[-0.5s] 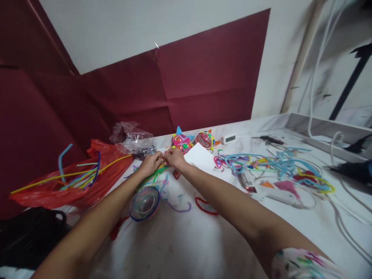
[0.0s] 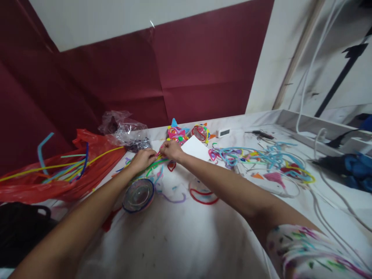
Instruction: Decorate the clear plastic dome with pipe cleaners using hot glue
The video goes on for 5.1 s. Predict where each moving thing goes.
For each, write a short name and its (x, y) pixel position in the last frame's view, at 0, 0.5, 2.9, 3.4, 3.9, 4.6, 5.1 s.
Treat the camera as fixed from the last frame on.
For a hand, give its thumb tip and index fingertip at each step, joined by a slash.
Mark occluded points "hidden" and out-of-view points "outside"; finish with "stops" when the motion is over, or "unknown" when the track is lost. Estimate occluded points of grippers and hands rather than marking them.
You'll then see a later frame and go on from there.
long pink pipe cleaner: (158, 155) (160, 152) (208, 137) (201, 156) (176, 193) (175, 189) (188, 206)
bundle of multicolored pipe cleaners: (145, 169) (151, 166) hidden (130, 175) stops
right hand: (162, 150)/(160, 153) (167, 145)/(167, 146) (245, 137)/(245, 141) (246, 155)/(253, 160) (230, 185)/(229, 191) (212, 171)/(213, 175) (208, 180)/(213, 180)

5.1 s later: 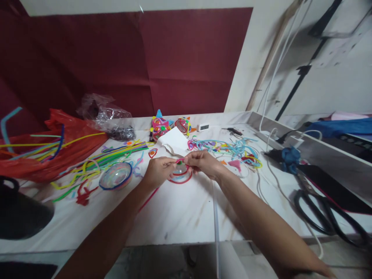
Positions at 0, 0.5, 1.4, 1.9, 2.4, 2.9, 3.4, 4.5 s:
long pink pipe cleaner: (161, 184) (162, 192) (163, 199) (165, 199) (162, 192) (161, 188) (162, 192) (163, 192)
left hand: (174, 165)/(179, 165) (175, 167)/(179, 172) (175, 169)/(174, 178) (175, 170)/(176, 179) (174, 169)/(179, 170) (173, 172)/(175, 173) (171, 174)/(172, 177) (168, 174)/(173, 175)
right hand: (179, 163)/(184, 164) (181, 168)/(183, 169) (179, 170)/(183, 176) (181, 170)/(182, 176) (184, 170)/(183, 169) (185, 169)/(183, 168) (183, 167)/(180, 166) (192, 175)/(190, 174)

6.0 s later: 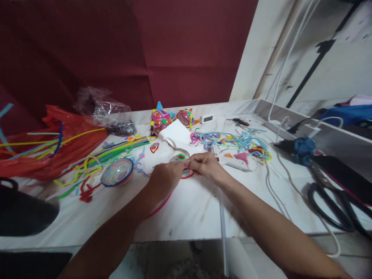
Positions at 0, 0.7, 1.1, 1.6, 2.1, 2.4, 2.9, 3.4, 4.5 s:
long pink pipe cleaner: (169, 195) (171, 190) (170, 188) (169, 189) (168, 189) (167, 189) (167, 189) (167, 188) (167, 186)
left hand: (181, 169)/(183, 175) (177, 166)/(174, 174) (176, 166)/(179, 167) (172, 168)/(179, 164) (173, 167)/(178, 164) (172, 169)/(177, 165) (171, 171)/(174, 176) (172, 172)/(175, 174) (175, 167)/(175, 170)
right hand: (187, 167)/(187, 171) (189, 168)/(189, 168) (189, 165)/(189, 167) (190, 166)/(189, 167) (190, 166)/(189, 165) (190, 166)/(190, 165) (190, 166)/(191, 165) (188, 166)/(190, 166) (217, 153)/(216, 156)

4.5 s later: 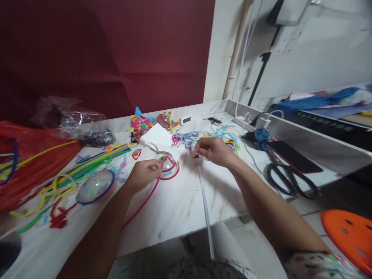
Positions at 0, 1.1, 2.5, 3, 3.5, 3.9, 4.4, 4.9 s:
long pink pipe cleaner: (152, 191) (153, 193) (157, 194) (154, 200) (154, 201) (155, 202) (154, 203) (150, 211)
large black-handled scissors: (279, 166) (277, 166) (231, 197) (217, 195) (202, 193) (201, 192) (200, 192) (202, 191)
left hand: (158, 171)/(159, 175) (162, 170)/(162, 173) (164, 173)/(162, 176) (165, 173)/(164, 177) (166, 175)/(165, 180) stops
right hand: (196, 152)/(195, 155) (291, 173)/(287, 172) (237, 222)/(221, 201) unknown

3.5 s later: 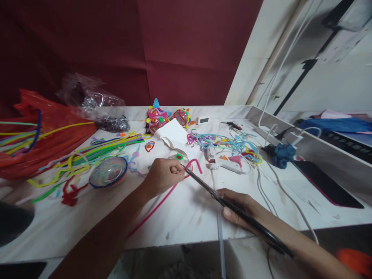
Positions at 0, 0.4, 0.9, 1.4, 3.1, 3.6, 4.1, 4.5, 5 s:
long pink pipe cleaner: (165, 198) (165, 199) (164, 199) (159, 207) (144, 196) (145, 195) (144, 197) (145, 199) (144, 202)
large black-handled scissors: (226, 203) (225, 201) (222, 202) (225, 201) (253, 200) (264, 198) (259, 184) (264, 186) (264, 186)
left hand: (182, 174)/(180, 179) (182, 175)/(181, 179) (182, 175)/(181, 179) (181, 174)/(180, 178) (163, 156)/(165, 156) (163, 156)/(166, 156) (163, 157)/(167, 156) (165, 152)/(169, 151) (175, 160)/(174, 151)
right hand: (219, 210)/(210, 207) (215, 206)/(210, 208) (207, 204)/(213, 214) (209, 202)/(216, 213) (254, 212)/(243, 200) (270, 206)/(258, 190) (273, 193)/(256, 182) (224, 178)/(217, 182) (197, 172)/(195, 175)

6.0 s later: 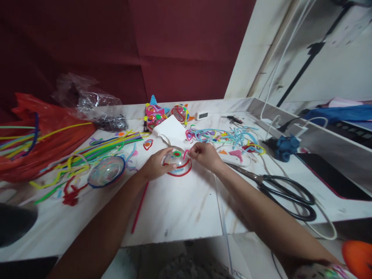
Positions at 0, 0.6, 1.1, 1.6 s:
short bent pink pipe cleaner piece: (186, 153) (179, 159) stops
right hand: (190, 153)/(191, 156) (183, 160)/(185, 162) stops

